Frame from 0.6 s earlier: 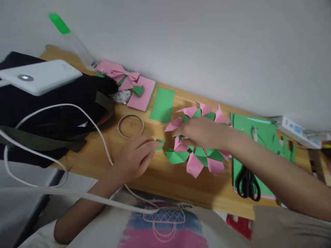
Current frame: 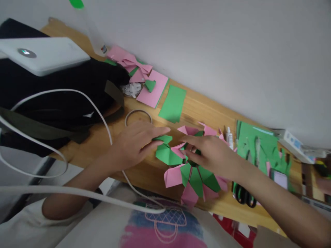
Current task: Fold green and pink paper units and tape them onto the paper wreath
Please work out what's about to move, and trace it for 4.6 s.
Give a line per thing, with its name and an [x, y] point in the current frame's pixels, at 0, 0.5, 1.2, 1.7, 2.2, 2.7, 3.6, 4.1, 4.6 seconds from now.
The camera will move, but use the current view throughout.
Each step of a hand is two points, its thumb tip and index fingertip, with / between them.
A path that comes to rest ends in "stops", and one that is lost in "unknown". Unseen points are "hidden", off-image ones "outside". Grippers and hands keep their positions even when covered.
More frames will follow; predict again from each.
folded green paper unit: [163, 140] [165, 140] [168, 135] [169, 133] [170, 133] [163, 159] [162, 158] [162, 169] [161, 154]
pink and green paper wreath: [195, 163] [193, 156] [195, 147] [199, 145] [200, 145] [199, 150] [200, 150] [201, 152] [202, 151]
left hand: [161, 140]/[169, 134] [163, 149]/[175, 150] [168, 144]/[177, 142] [167, 142]/[177, 139] [167, 144]/[178, 141] [167, 154]/[181, 150] [166, 149]/[177, 150] [163, 158]/[182, 153] [166, 142]/[178, 136]
right hand: [186, 151]/[178, 146] [188, 146]/[182, 143] [190, 143]/[184, 142] [189, 142]/[185, 142] [188, 143]/[185, 142] [189, 144]/[186, 144] [190, 143]/[184, 143] stops

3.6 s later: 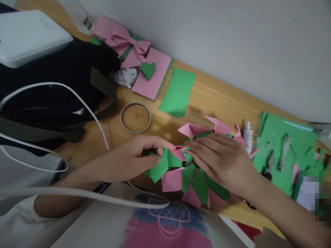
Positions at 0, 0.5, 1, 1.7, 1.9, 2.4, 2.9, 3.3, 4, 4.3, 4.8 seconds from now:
folded green paper unit: [158, 167] [158, 179] [154, 166] [172, 140] [173, 140] [173, 140] [176, 144] [177, 145] stops
left hand: [163, 156]/[178, 156] [159, 167]/[184, 160] [161, 150]/[178, 141] [170, 137]/[178, 130] [170, 137]/[179, 129] [171, 137]/[181, 132] [172, 140]/[181, 139] [173, 141]/[183, 142] [173, 140]/[183, 143] [175, 139]/[184, 142] [175, 142]/[185, 143]

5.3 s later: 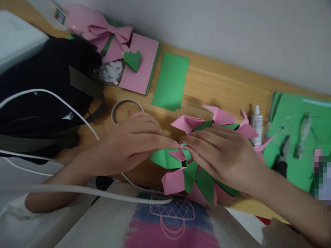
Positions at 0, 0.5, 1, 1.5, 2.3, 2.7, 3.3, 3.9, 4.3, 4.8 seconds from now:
folded green paper unit: [171, 149] [172, 147] [173, 147] [173, 147] [174, 145] [173, 144] [172, 139] [178, 140] [180, 141] [180, 146]
pink and green paper wreath: [209, 155] [210, 154] [211, 154] [212, 154] [214, 154] [217, 152] [218, 153] [224, 157] [225, 159] [224, 166]
left hand: [163, 147]/[177, 148] [165, 143]/[183, 146] [165, 144]/[183, 145] [165, 144]/[181, 146] [172, 143]/[180, 141] [174, 144]/[181, 144] [177, 143]/[182, 136] [184, 144]/[185, 140] [184, 145]/[187, 141] [182, 153]/[189, 141]
right hand: [192, 144]/[185, 141] [191, 143]/[184, 140] [193, 141]/[185, 140] [193, 141]/[185, 140] [193, 142]/[184, 140] [193, 141]/[184, 139] [195, 140]/[185, 142] [188, 148]/[198, 159] [190, 151]/[203, 165] [192, 153]/[203, 165]

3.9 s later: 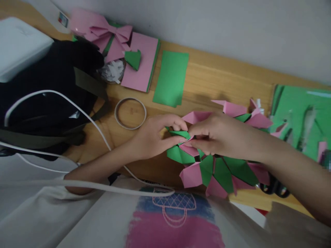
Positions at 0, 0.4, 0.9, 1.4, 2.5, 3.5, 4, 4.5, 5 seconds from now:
folded green paper unit: [179, 134] [181, 136] [181, 140] [180, 141] [177, 169] [313, 200] [312, 120] [291, 139] [273, 155]
pink and green paper wreath: [223, 149] [224, 151] [224, 158] [228, 163] [234, 183] [292, 218] [267, 172] [255, 161] [263, 187]
left hand: [185, 138]/[186, 134] [185, 139]/[187, 135] [183, 147]/[189, 135] [184, 146]/[200, 117] [183, 178]/[181, 164] [245, 166]/[262, 158] [257, 129]/[254, 126] [243, 119]/[248, 129] [230, 156]/[246, 164]
right hand: [189, 142]/[199, 152] [191, 145]/[203, 157] [193, 146]/[204, 158] [191, 145]/[197, 153] [196, 182]/[217, 186] unknown

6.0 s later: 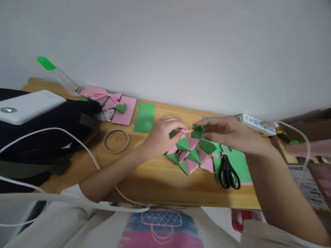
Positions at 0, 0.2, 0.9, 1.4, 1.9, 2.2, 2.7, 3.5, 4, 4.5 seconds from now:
folded green paper unit: [198, 132] [197, 129] [196, 130] [189, 129] [169, 119] [175, 116] [183, 118] [190, 112] [187, 118] [185, 120]
pink and green paper wreath: [191, 151] [191, 150] [191, 150] [186, 150] [178, 149] [176, 143] [184, 136] [186, 137] [186, 138] [188, 143]
left hand: [185, 129]/[187, 133] [184, 129]/[187, 132] [181, 128]/[184, 130] [171, 129]/[176, 128] [161, 125]/[161, 129] [167, 120]/[167, 123] [179, 121]/[185, 104] [186, 112]/[189, 107] [183, 121]/[182, 114] [182, 121]/[183, 117]
right hand: [201, 136]/[193, 127] [199, 134]/[192, 124] [199, 136]/[196, 116] [193, 131]/[191, 123] [179, 115]/[178, 114] [188, 142]/[190, 126] [206, 124]/[208, 132] [214, 112]/[215, 119] [209, 114]/[209, 119] [209, 118]/[209, 125]

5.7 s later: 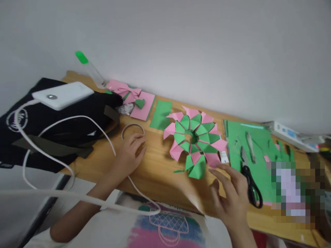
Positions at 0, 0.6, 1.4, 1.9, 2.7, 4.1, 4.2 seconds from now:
thin roll of tape: [133, 133] [150, 143] [165, 153] [169, 157] [149, 171] [150, 175] [152, 176]
black-handled scissors: [248, 178] [248, 178] [248, 178] [248, 178] [248, 178] [292, 198] [253, 191]
left hand: [144, 145]/[147, 141] [141, 155]/[143, 156] [158, 168]/[166, 161] [163, 172]/[172, 154] [145, 175]/[150, 142] [151, 187]/[158, 150] [152, 190]/[161, 151]
right hand: [215, 180]/[208, 170] [176, 164]/[174, 146] [169, 162]/[173, 144] [168, 162]/[179, 159] [238, 160]/[239, 156] outside/[253, 210] outside/[221, 202]

